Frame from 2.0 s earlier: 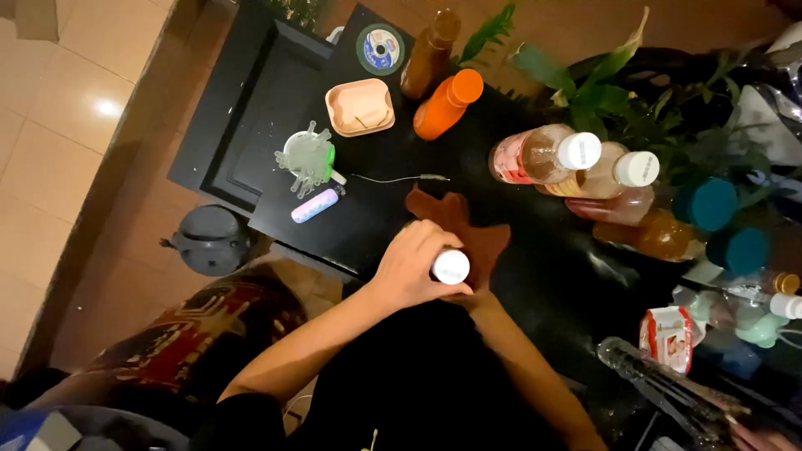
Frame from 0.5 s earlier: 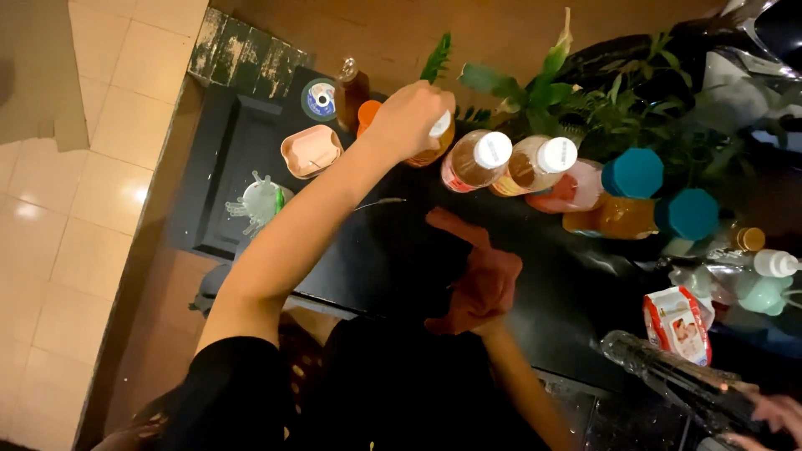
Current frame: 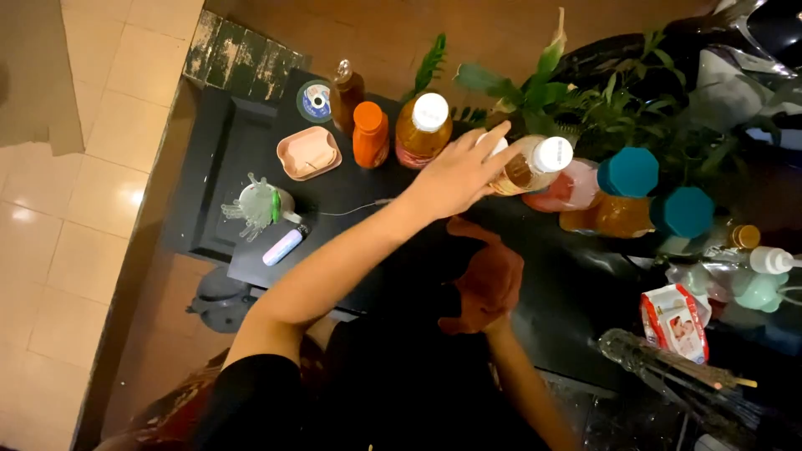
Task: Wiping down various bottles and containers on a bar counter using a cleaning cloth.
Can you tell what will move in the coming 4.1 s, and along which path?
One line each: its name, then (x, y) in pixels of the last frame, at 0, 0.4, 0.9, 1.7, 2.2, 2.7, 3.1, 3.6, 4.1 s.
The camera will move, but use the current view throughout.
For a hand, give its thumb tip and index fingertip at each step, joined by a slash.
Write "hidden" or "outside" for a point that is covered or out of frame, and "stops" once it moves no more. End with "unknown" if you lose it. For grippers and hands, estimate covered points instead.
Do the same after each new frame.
clear syrup bottle with white cap and pink label: (482, 147) (445, 228) (408, 285) (398, 273) (405, 272) (412, 258) (416, 244) (417, 242) (416, 249)
reddish-brown cleaning cloth: (486, 281) (489, 272) (412, 251) (402, 243) (422, 252) (397, 241) (410, 226) (417, 254) (414, 225)
left hand: (490, 191)/(518, 143) (450, 259)/(459, 221) (425, 319)/(408, 274) (382, 277)/(379, 242) (383, 284)/(382, 245) (403, 287)/(376, 230) (406, 272)/(379, 226) (410, 270)/(386, 232) (410, 284)/(391, 237)
right hand: (441, 290)/(494, 215) (434, 306)/(486, 226) (404, 315)/(405, 244) (369, 293)/(375, 260) (384, 287)/(386, 247) (337, 291)/(344, 219) (383, 284)/(390, 236) (393, 299)/(403, 229) (404, 282)/(417, 238)

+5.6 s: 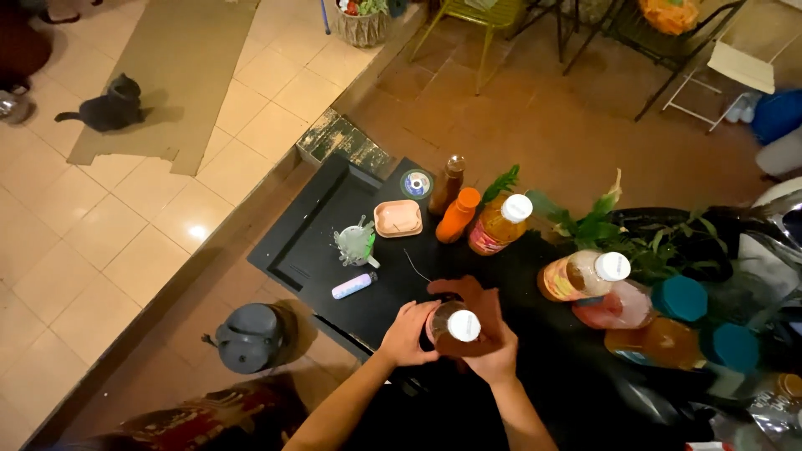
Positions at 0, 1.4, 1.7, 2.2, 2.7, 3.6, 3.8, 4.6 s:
reddish-brown cleaning cloth: (477, 312) (467, 299) (466, 299) (460, 302) (466, 299) (468, 301) (480, 320) (482, 313)
right hand: (443, 338)/(468, 299) (440, 347)/(466, 307) (446, 340)/(464, 309) (442, 344)/(460, 313) (433, 346)/(462, 310) (442, 346)/(464, 314) (447, 350)/(476, 308) (449, 352)/(476, 310)

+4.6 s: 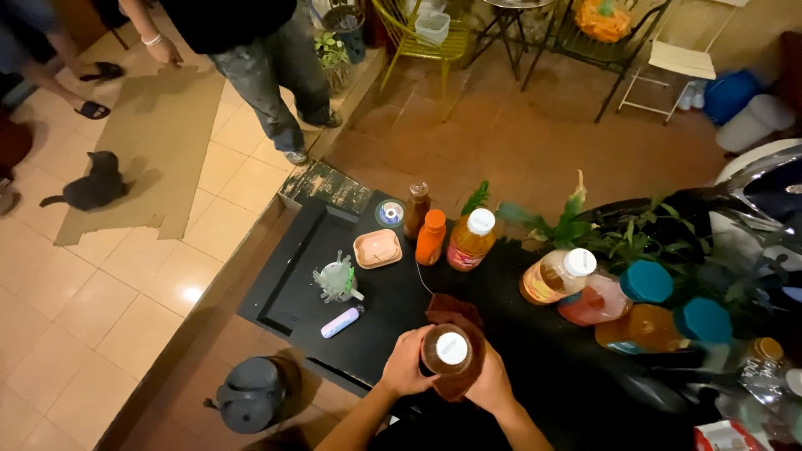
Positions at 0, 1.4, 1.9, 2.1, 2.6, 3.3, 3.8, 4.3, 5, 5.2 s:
clear syrup bottle with white cap and pink label: (445, 350) (460, 357) (461, 342) (455, 333) (455, 341) stops
reddish-brown cleaning cloth: (462, 328) (504, 403) (494, 387) (504, 381) (503, 373) (467, 365) stops
left hand: (442, 375)/(432, 325) (480, 402)/(454, 320) (480, 382)/(457, 316) (471, 366)/(447, 307) (470, 373)/(450, 316) (460, 363)/(448, 317) (462, 367)/(454, 318) (459, 363)/(451, 319) (460, 362)/(456, 323) (460, 364)/(457, 324)
right hand: (438, 372)/(457, 326) (541, 398)/(502, 371) (524, 393)/(490, 373) (493, 441)/(486, 404) (481, 386)/(466, 344) (454, 357)/(474, 322) (451, 367)/(471, 321) (449, 373)/(468, 336) (445, 357)/(470, 317) (439, 367)/(475, 315)

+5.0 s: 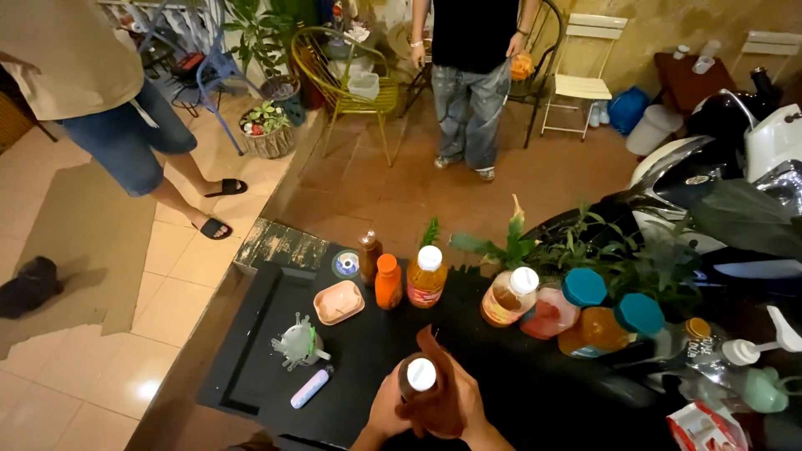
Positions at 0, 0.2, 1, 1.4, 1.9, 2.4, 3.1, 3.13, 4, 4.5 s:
right hand: (415, 395)/(430, 348) (413, 407)/(437, 345) (415, 394)/(431, 348) (417, 410)/(441, 352) (408, 416)/(426, 349) (413, 399)/(430, 344) (425, 391)/(432, 359) (424, 397)/(432, 363) (428, 398)/(439, 366) (409, 399)/(427, 339)

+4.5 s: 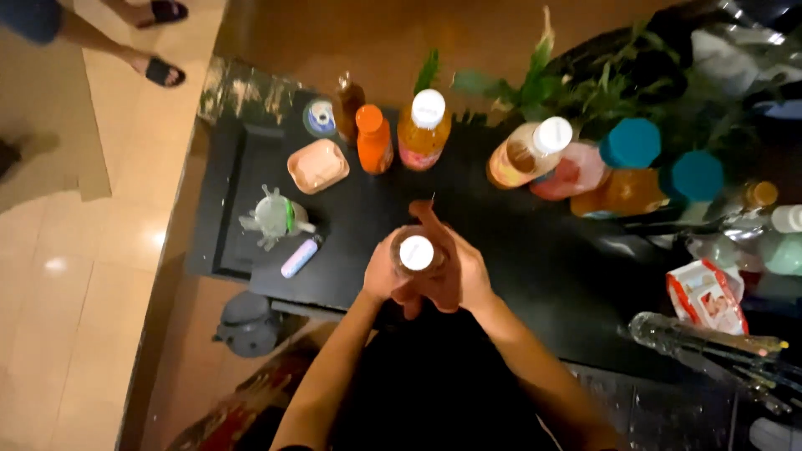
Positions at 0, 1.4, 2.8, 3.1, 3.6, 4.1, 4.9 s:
reddish-brown cleaning cloth: (436, 269) (431, 266) (438, 263) (437, 261) (439, 264) (426, 260) (463, 243)
right hand: (406, 276)/(427, 212) (419, 255)/(435, 219) (421, 261)/(437, 215) (421, 264)/(434, 220) (420, 271)/(432, 221) (415, 254)/(426, 224) (491, 233)/(470, 242)

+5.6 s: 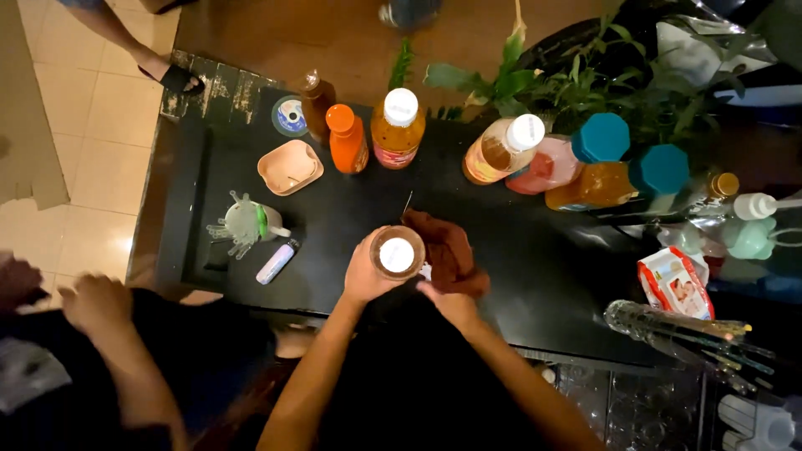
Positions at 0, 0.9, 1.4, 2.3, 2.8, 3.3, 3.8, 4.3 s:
clear syrup bottle with white cap and pink label: (397, 253) (393, 251) (399, 251) (493, 236) (481, 170) (475, 158) (480, 147) (480, 147)
clear syrup bottle with white cap and yellow-orange label: (500, 150) (500, 150) (500, 150) (500, 150) (500, 150) (500, 150) (522, 175) (492, 284)
reddish-brown cleaning cloth: (449, 254) (425, 235) (442, 259) (544, 320) (524, 310) (536, 319) (553, 314) (517, 272)
left hand: (411, 272)/(391, 229) (411, 274)/(391, 226) (414, 286)/(384, 225) (486, 245)/(485, 204) (467, 159)/(481, 138) (463, 132)/(474, 121) (540, 197)/(560, 155) (510, 308)/(527, 270)
right hand: (422, 289)/(444, 254) (410, 273)/(411, 262) (449, 289)/(444, 271) (531, 312)/(529, 291) (507, 302)/(523, 277) (516, 306)/(528, 286) (518, 317)/(517, 273) (491, 301)/(496, 269)

